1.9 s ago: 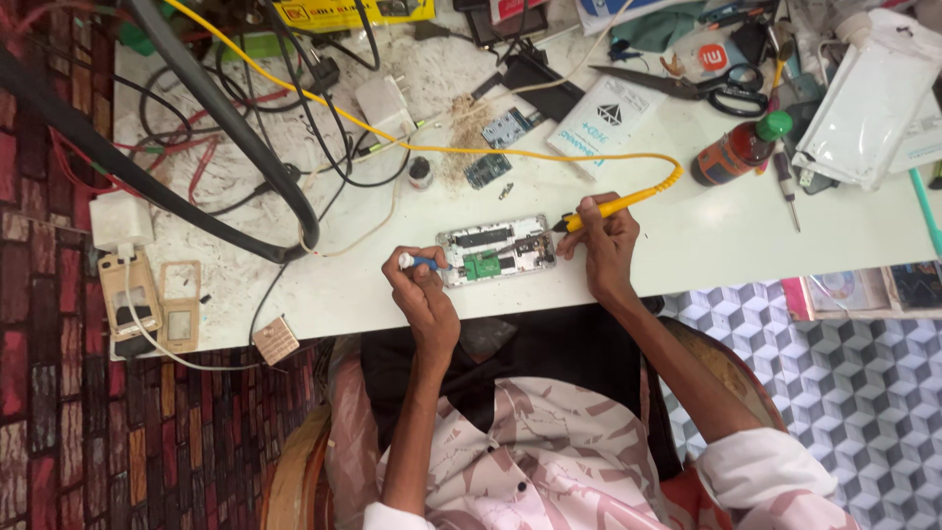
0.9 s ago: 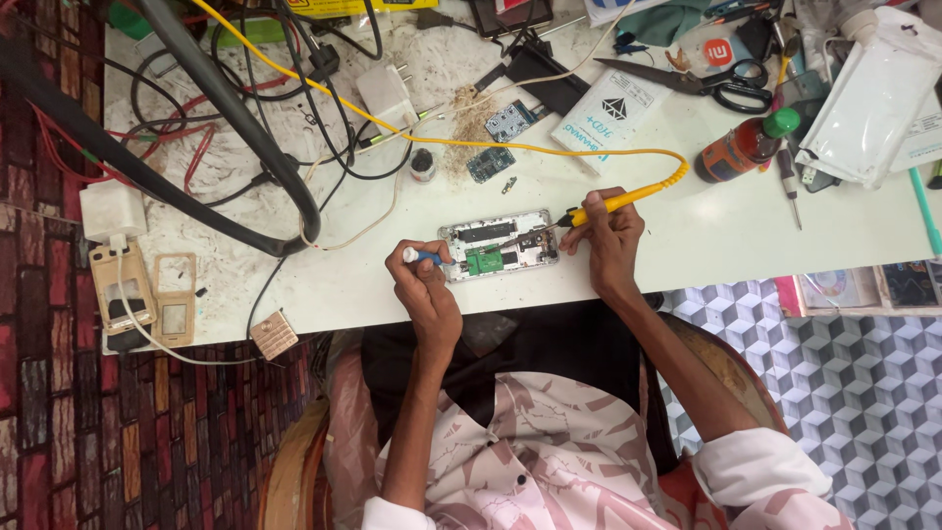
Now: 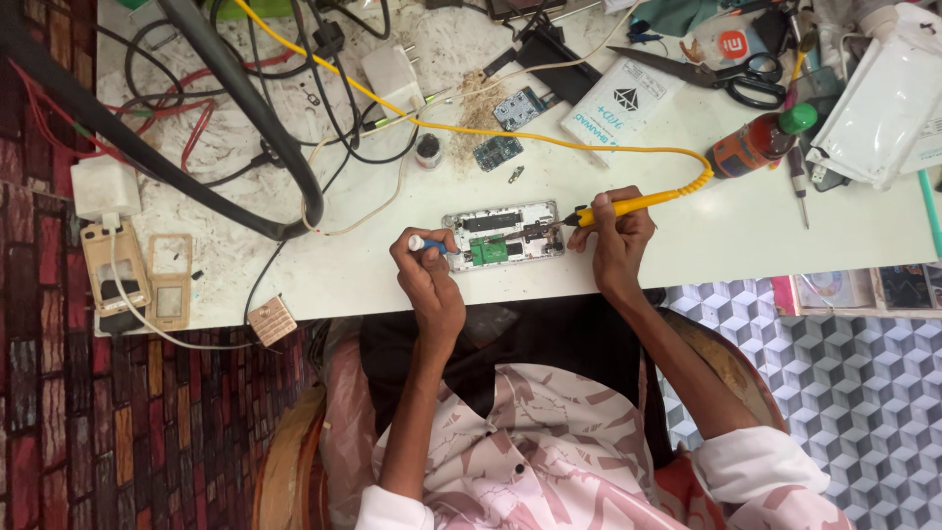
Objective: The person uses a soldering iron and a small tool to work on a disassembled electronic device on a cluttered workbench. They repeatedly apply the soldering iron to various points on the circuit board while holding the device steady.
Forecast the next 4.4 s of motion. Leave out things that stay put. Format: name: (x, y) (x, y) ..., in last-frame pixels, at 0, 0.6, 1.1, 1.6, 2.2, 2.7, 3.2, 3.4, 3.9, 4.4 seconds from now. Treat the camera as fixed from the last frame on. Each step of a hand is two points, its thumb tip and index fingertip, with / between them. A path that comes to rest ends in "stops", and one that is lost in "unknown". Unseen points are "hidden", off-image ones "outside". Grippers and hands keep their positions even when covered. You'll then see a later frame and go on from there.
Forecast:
right hand: (601, 190)/(596, 198) (610, 181)/(597, 194) (602, 182)/(593, 193) (604, 180)/(593, 192) (604, 185)/(595, 195) (603, 191)/(599, 201) (597, 191)/(594, 198) (595, 190)/(592, 198) (595, 190)/(592, 199) (618, 180)/(606, 191)

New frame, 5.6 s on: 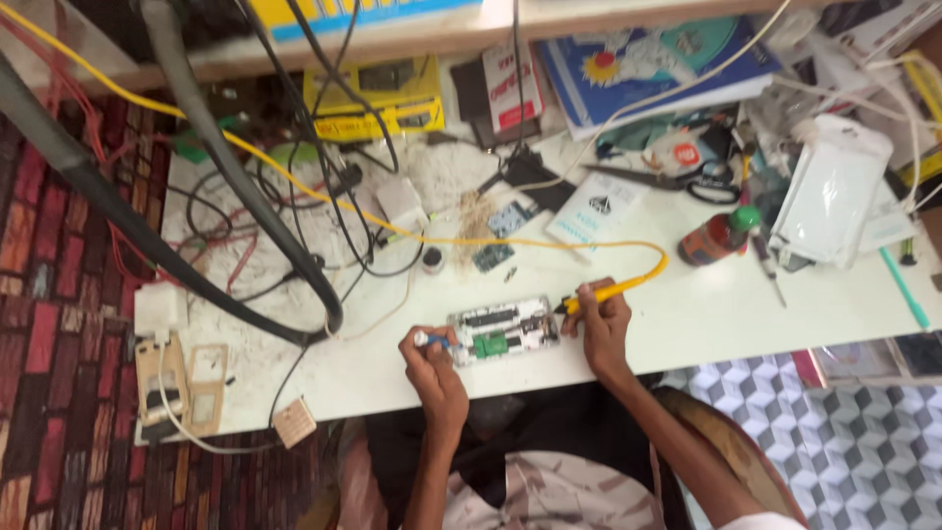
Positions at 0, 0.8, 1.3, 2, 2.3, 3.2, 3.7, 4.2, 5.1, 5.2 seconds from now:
small blue screwdriver with white cap: (431, 340) (429, 342) (408, 351) (418, 369) (424, 370) (455, 378) (473, 388) (452, 360) stops
left hand: (434, 341)/(432, 328) (433, 341)/(430, 328) (414, 348)/(407, 338) (425, 353)/(412, 341) (431, 356)/(416, 339) (463, 369)/(454, 357) (474, 376)/(476, 370) (459, 355)/(454, 345) (461, 366)/(459, 351) (463, 364)/(462, 351)
right hand: (582, 279)/(578, 286) (593, 271)/(585, 284) (591, 272)/(583, 281) (603, 271)/(583, 282) (607, 272)/(585, 282) (598, 279)/(589, 285) (594, 288)/(587, 292) stops

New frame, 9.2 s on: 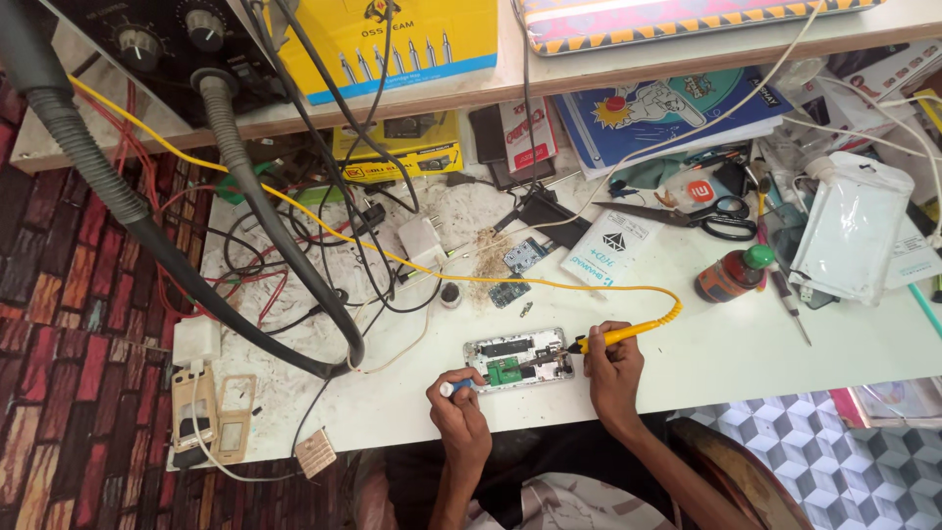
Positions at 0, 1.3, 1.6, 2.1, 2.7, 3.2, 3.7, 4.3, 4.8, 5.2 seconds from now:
left hand: (461, 381)/(460, 371) (463, 384)/(459, 375) (463, 384)/(460, 375) (464, 383)/(462, 374) (463, 380)/(460, 371) (457, 367)/(458, 358) (454, 359)/(454, 353) stops
right hand: (593, 325)/(592, 329) (607, 323)/(601, 330) (605, 325)/(599, 331) (599, 330)/(601, 333) (601, 326)/(600, 329) (616, 319)/(604, 324) (611, 315)/(601, 320) (610, 316)/(600, 321) (604, 316)/(597, 320) (602, 313)/(595, 318)

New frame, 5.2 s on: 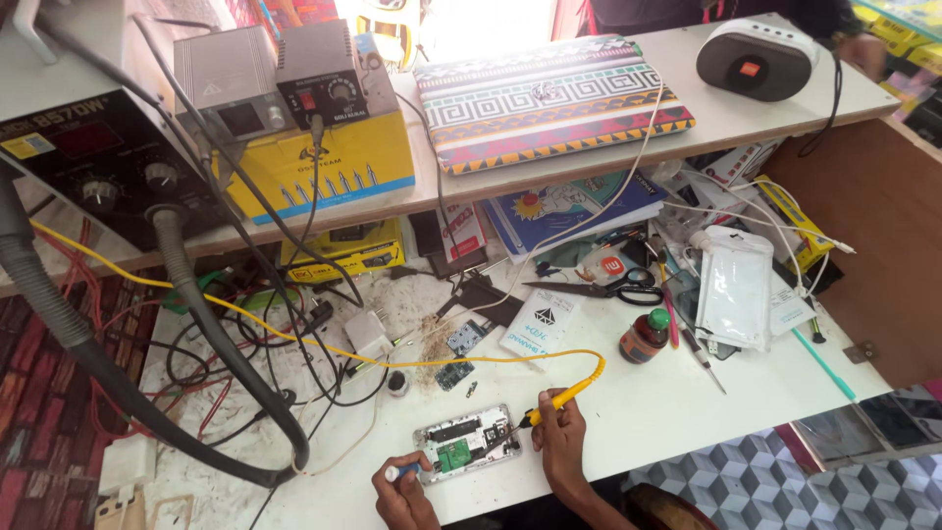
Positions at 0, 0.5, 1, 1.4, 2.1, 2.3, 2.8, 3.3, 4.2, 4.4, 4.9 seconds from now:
yellow soldering iron: (545, 409) (545, 408) (550, 414) (550, 409) (568, 403) (553, 402) (547, 411) stops
left hand: (400, 452)/(400, 441) (400, 430)/(389, 423) (400, 453)/(399, 445) (400, 452)/(400, 446) (404, 475)/(405, 467) (402, 470)/(402, 464) (409, 477)/(408, 469) (414, 477)/(412, 469) stops
right hand: (543, 389)/(539, 394) (544, 388)/(539, 392) (551, 393)/(545, 399) (552, 389)/(545, 395) (575, 380)/(566, 402) (555, 390)/(549, 395) (547, 401)/(544, 406) (547, 399)/(545, 406) (555, 403)/(555, 410) (550, 400)/(550, 407) (543, 401)/(544, 409)

